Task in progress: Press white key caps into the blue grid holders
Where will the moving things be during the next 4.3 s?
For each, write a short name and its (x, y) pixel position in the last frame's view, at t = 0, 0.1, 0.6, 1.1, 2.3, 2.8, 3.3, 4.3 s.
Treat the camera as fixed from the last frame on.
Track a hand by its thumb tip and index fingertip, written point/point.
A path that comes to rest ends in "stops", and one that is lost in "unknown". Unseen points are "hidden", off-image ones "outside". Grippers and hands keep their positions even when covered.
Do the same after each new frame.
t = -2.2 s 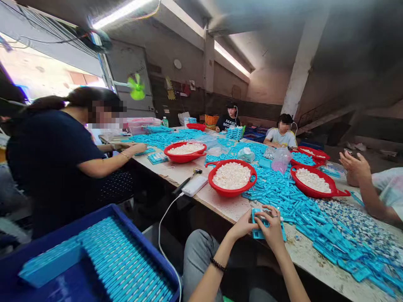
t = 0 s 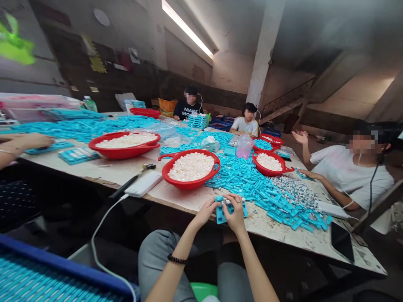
left hand: (222, 203)/(225, 198) (222, 203)/(225, 199) (222, 202)/(224, 195) (221, 203)/(225, 199) (216, 196)/(221, 195) (217, 193)/(222, 194) (222, 199)/(222, 195) (222, 201)/(223, 195)
right hand: (226, 204)/(223, 197) (227, 203)/(224, 197) (218, 192)/(211, 190) (191, 177)/(187, 177) (222, 197)/(220, 193) (220, 203)/(217, 196) (221, 203)/(223, 188) (225, 202)/(223, 192)

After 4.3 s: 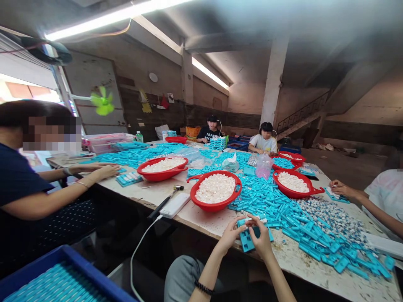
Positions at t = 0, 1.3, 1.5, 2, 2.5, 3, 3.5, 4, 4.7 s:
blue grid holder: (254, 235) (254, 234) (254, 233) (253, 232) (250, 230) (253, 222) stops
right hand: (250, 226)/(247, 215) (276, 232)/(274, 228) (277, 236)/(274, 234) (281, 242)/(280, 240) (283, 237)/(284, 234) (247, 231)/(246, 230) stops

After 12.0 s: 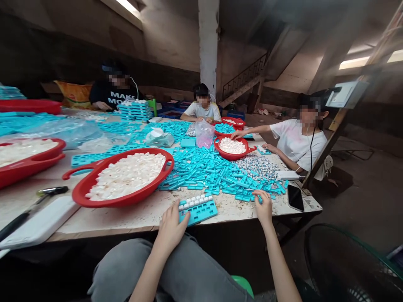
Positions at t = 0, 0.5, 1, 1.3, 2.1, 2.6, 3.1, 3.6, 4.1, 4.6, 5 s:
blue grid holder: (197, 210) (196, 213) (188, 216) (188, 216) (194, 212) (196, 211) (197, 210) (198, 211) stops
left hand: (186, 210)/(180, 200) (156, 251)/(151, 257) (179, 218)/(186, 209) (179, 212)/(183, 207) (179, 212)/(182, 209) (180, 214)/(183, 211) (181, 221)/(187, 210) (185, 222)/(188, 210) (188, 226)/(188, 210) stops
right hand: (257, 195)/(252, 195) (242, 189)/(242, 189) (182, 214)/(184, 210) (182, 214)/(183, 207) (188, 212)/(181, 208) (187, 214)/(180, 212) (189, 215)/(177, 214) (191, 215)/(179, 215) stops

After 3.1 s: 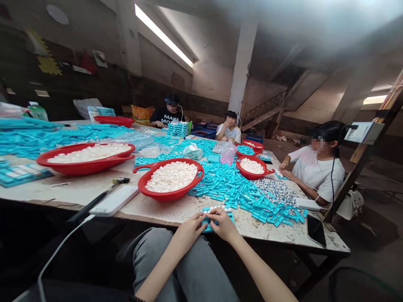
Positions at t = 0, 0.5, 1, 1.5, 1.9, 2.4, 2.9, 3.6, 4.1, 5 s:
left hand: (205, 223)/(210, 216) (208, 226)/(211, 215) (210, 231)/(211, 215) (208, 230)/(212, 216) (208, 230)/(212, 216) (205, 232)/(207, 215) (206, 233)/(208, 215) (207, 231)/(210, 215) (209, 232)/(211, 214) (211, 231)/(205, 212)
right hand: (211, 221)/(203, 216) (213, 221)/(204, 218) (214, 221)/(205, 218) (214, 223)/(204, 218) (213, 224)/(204, 219) (211, 223)/(205, 215) (213, 222)/(206, 216) (213, 221)/(206, 213) (214, 221)/(207, 212) (264, 189)/(263, 188)

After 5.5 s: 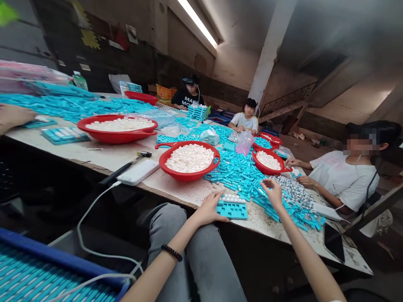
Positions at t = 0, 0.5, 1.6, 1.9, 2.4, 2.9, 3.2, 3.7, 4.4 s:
left hand: (228, 220)/(226, 190) (223, 193)/(217, 182) (228, 200)/(224, 194) (227, 201)/(225, 194) (227, 201)/(225, 193) (228, 200)/(225, 193) (229, 202)/(224, 194) (226, 202)/(222, 191) (228, 194)/(228, 186)
right hand: (261, 183)/(262, 183) (227, 204)/(226, 202) (229, 203)/(228, 201) (229, 203)/(227, 202) (230, 203)/(227, 202) (229, 203)/(226, 201) (229, 204)/(225, 202) (211, 176)/(206, 174) (201, 162)/(199, 161)

